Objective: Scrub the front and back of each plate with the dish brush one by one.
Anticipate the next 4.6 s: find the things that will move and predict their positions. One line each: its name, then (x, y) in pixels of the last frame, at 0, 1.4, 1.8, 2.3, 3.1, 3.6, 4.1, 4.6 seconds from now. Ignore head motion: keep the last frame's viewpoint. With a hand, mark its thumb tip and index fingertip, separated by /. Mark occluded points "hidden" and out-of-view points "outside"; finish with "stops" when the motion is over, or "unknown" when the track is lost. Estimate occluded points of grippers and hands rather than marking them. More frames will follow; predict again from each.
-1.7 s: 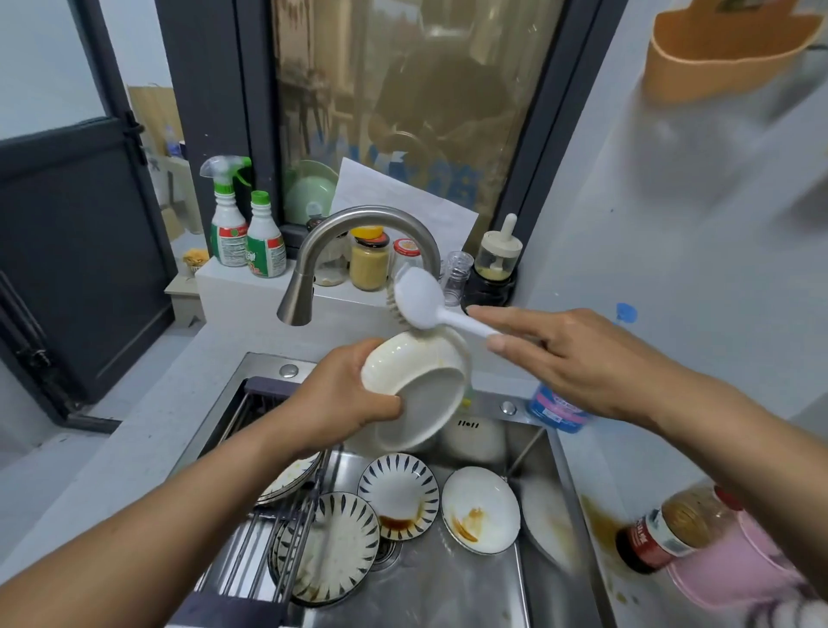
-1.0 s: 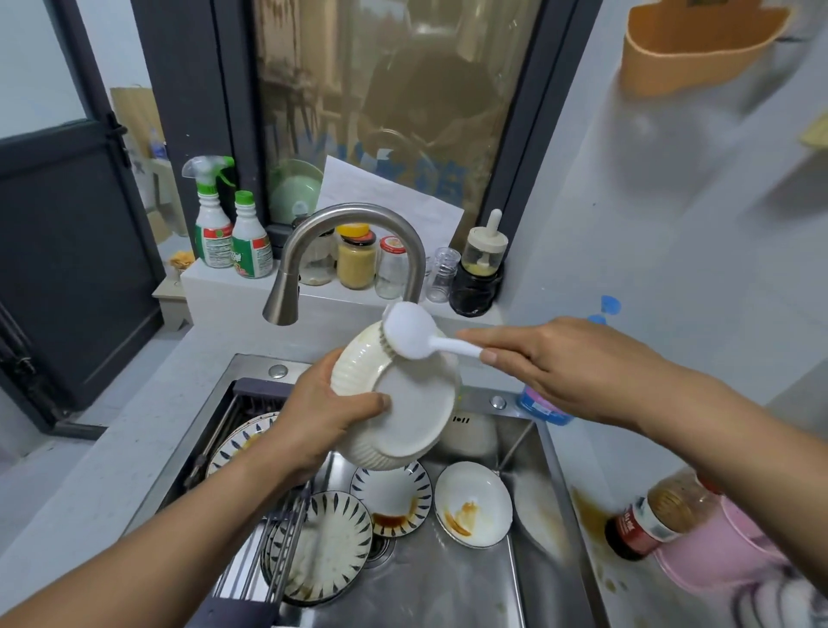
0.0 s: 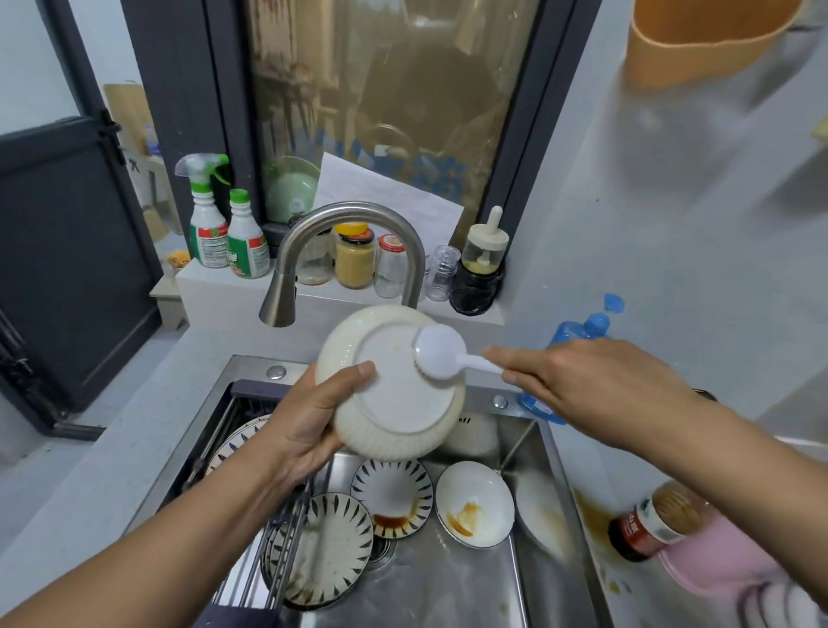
white dish brush with dark grip: (476, 363) (505, 320) (511, 375) (480, 446) (427, 502) (404, 500) (391, 504) (438, 489)
cream ribbed plate with dark rim: (391, 382) (424, 384) (440, 402) (412, 463) (368, 527) (350, 532) (328, 531) (326, 545)
left hand: (378, 371)/(374, 351) (417, 404)/(422, 371) (424, 466)/(430, 404) (366, 479)/(365, 476) (337, 565)/(329, 538) (333, 553)/(308, 541) (347, 564)/(336, 541) (413, 514)/(423, 512)
right hand: (502, 368)/(473, 342) (483, 306)/(489, 354) (488, 406)/(496, 407) (455, 465)/(459, 469) (406, 527)/(413, 526) (386, 524)/(389, 522) (366, 530)/(375, 526) (419, 489)/(428, 509)

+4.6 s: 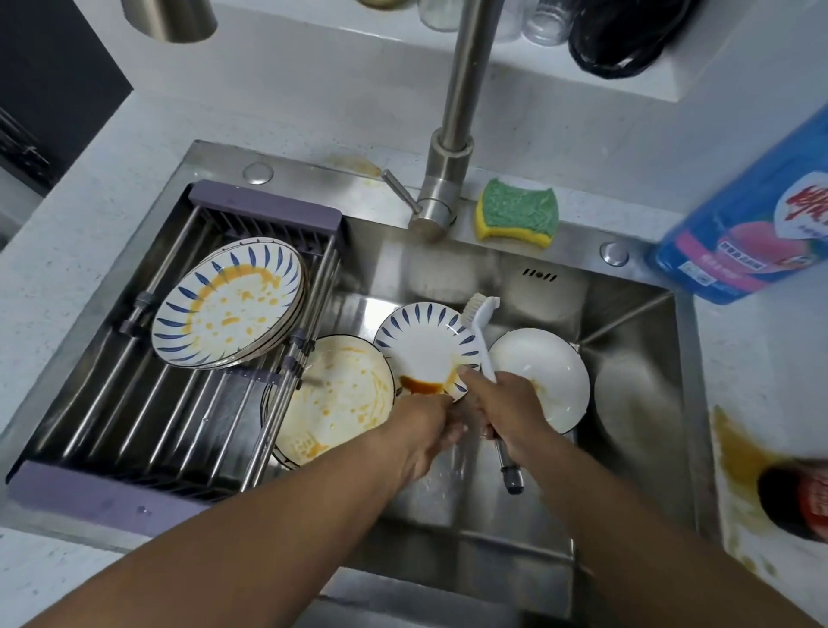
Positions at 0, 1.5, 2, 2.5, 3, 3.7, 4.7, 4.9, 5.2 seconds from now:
white dish brush with dark grip: (488, 369) (562, 351) (508, 415) (467, 374) (420, 479) (561, 393) (391, 435) (631, 350) (363, 281)
blue-striped plate with brown sauce: (426, 354) (521, 358) (468, 401) hidden (222, 313) hidden (298, 265) (192, 313) hidden
left hand: (446, 398)/(460, 400) (481, 421)/(502, 390) (390, 434)/(431, 356) (349, 477)/(429, 364) (256, 239)/(337, 272) (258, 476)/(326, 338) (174, 120)/(384, 259) (253, 217)/(349, 258) (325, 442)/(398, 345)
right hand: (460, 365)/(469, 392) (603, 347)/(578, 347) (558, 431)/(515, 364) (563, 424)/(479, 316) (496, 548)/(468, 467) (648, 468)/(559, 349) (469, 486)/(420, 412) (783, 432)/(657, 373) (436, 344)/(389, 251)

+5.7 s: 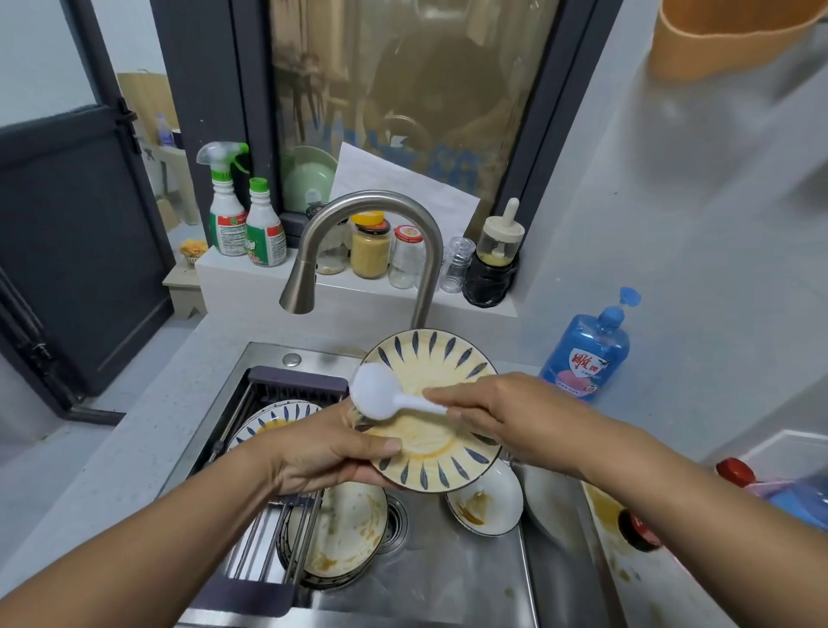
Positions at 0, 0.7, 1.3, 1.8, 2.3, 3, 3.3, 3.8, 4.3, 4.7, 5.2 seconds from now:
white dish brush with dark grip: (414, 403) (466, 432) (519, 326) (501, 368) (514, 333) (452, 365) (486, 349) (461, 349) (505, 336) (505, 321) (452, 339)
blue-striped plate with brown sauce: (428, 409) (401, 379) (421, 386) (418, 382) (420, 339) (401, 385) (395, 383) (393, 389) (391, 366) (431, 385) (400, 401)
left hand: (402, 458)/(413, 424) (365, 360)/(384, 365) (385, 367)/(396, 364) (375, 383)/(400, 363) (363, 349)/(361, 324) (404, 401)/(409, 362) (398, 403)/(397, 361) (392, 408)/(398, 366) (377, 391)/(379, 341) (409, 405)/(410, 356) (416, 406)/(407, 369)
right hand: (448, 409)/(422, 388) (497, 442)/(479, 441) (487, 325)/(497, 368) (458, 358)/(467, 385) (464, 346)/(462, 350) (479, 375)/(450, 341) (510, 351)/(485, 331) (488, 357)/(460, 329) (519, 347)/(505, 341) (470, 383)/(471, 337) (493, 358)/(451, 317)

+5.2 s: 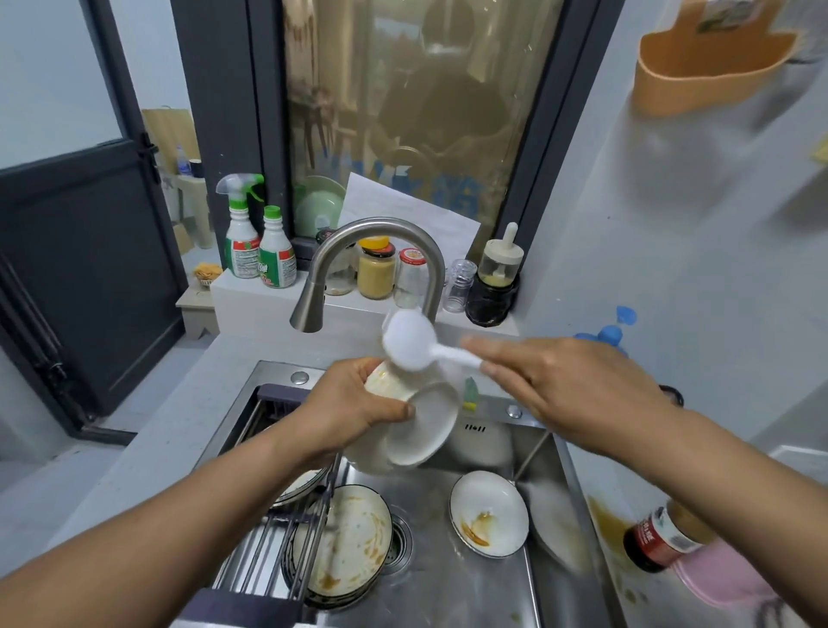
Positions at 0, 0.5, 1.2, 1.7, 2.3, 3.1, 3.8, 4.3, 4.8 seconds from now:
white dish brush with dark grip: (450, 354) (444, 378) (484, 358) (483, 359) (475, 326) (462, 350) (487, 343) (483, 349) (479, 407)
blue-striped plate with brown sauce: (404, 414) (405, 409) (392, 383) (381, 377) (417, 388) (395, 390) (384, 374) (394, 376) (367, 352)
left hand: (418, 419)/(410, 383) (408, 415)/(413, 387) (386, 385)/(368, 357) (369, 381)/(358, 352) (400, 409)/(403, 353) (394, 398)/(383, 360) (377, 392)/(367, 346) (384, 378)/(377, 342) (346, 351)/(360, 340)
right hand: (488, 370)/(450, 333) (474, 382)/(448, 352) (506, 364)/(482, 346) (505, 363)/(483, 352) (450, 384)/(465, 367) (487, 355)/(461, 335) (512, 345)/(486, 337) (503, 359)/(479, 339) (507, 424)/(476, 388)

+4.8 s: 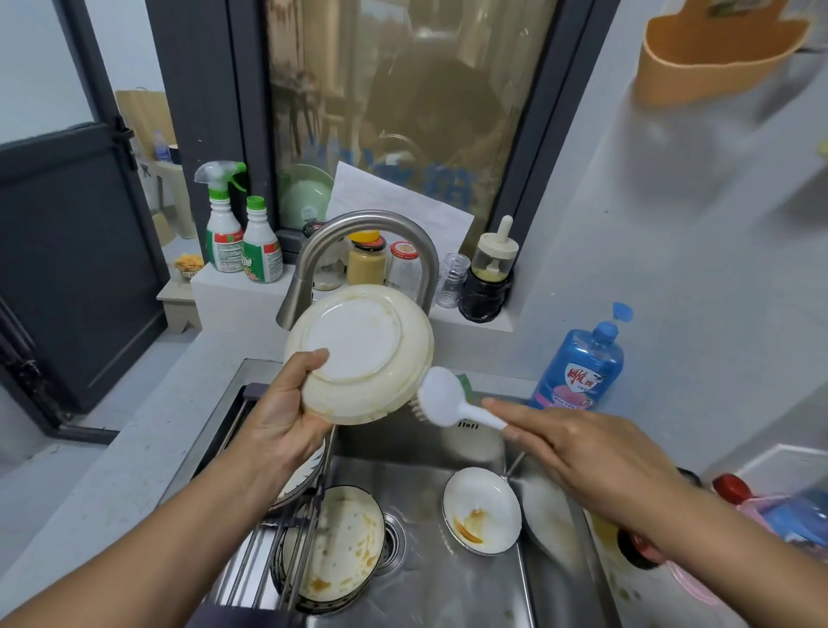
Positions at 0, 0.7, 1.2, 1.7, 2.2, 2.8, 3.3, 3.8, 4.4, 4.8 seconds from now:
white dish brush with dark grip: (479, 414) (470, 374) (481, 332) (501, 410) (469, 481) (421, 500) (395, 504) (397, 494) (417, 521) (447, 523)
blue-striped plate with brown sauce: (358, 355) (391, 381) (399, 395) (441, 441) (413, 504) (374, 521) (346, 529) (343, 534) (361, 522) (393, 508)
left hand: (336, 354)/(351, 341) (355, 352)/(378, 344) (377, 369)/(389, 365) (432, 486)/(449, 456) (373, 552)/(407, 529) (365, 541)/(374, 522) (345, 543)/(332, 532) (340, 551)/(326, 545) (322, 544)/(315, 554) (352, 508)/(344, 506)
right hand: (508, 433)/(474, 394) (488, 381)/(470, 356) (499, 341)/(493, 366) (480, 437)/(486, 444) (455, 508)/(455, 511) (407, 523)/(410, 526) (379, 528)/(382, 531) (368, 513)/(386, 512) (385, 500)/(386, 515) (416, 494)/(415, 513)

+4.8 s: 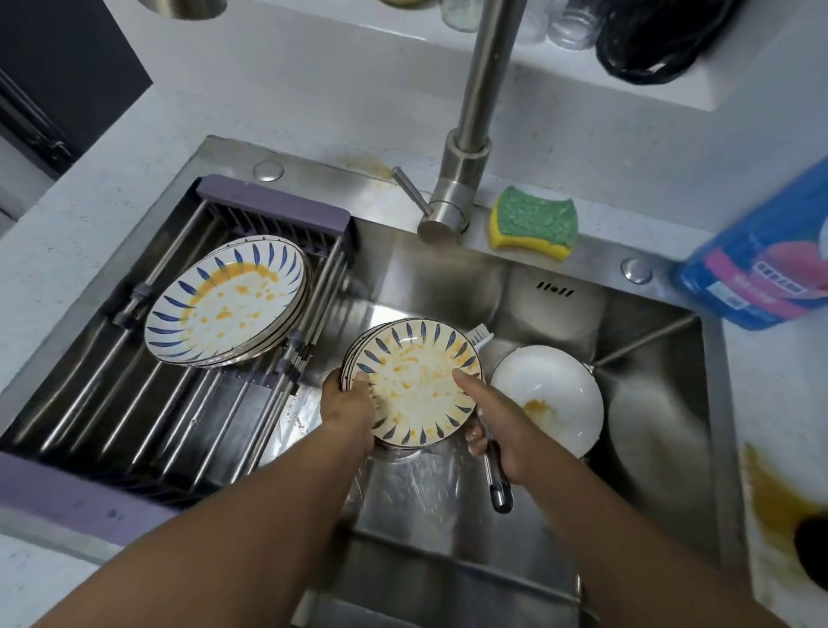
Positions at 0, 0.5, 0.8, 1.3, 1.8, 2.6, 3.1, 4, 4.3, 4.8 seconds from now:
white dish brush with dark grip: (488, 421) (545, 405) (581, 405) (602, 409) (595, 401) (519, 459) (422, 420) (404, 481) (534, 297) (540, 287)
small white plate with orange stain: (546, 401) (546, 401) (546, 401) (546, 403) (573, 425) (397, 347) (424, 413) (365, 280) (409, 353) (425, 369)
left hand: (362, 370)/(354, 365) (431, 357)/(406, 319) (525, 421)/(537, 437) (508, 435)/(515, 421) (528, 466)/(546, 443) (325, 455)/(376, 375) (330, 531)/(403, 398) (265, 278)/(341, 297) (339, 485)/(372, 355) (358, 537)/(386, 387)
right hand: (449, 375)/(445, 395) (519, 385)/(514, 407) (561, 396)/(555, 419) (589, 404)/(574, 422) (629, 416)/(602, 409) (572, 497)/(545, 453) (474, 457)/(435, 371) (451, 524)/(412, 437) (620, 381)/(536, 287) (660, 380)/(536, 264)

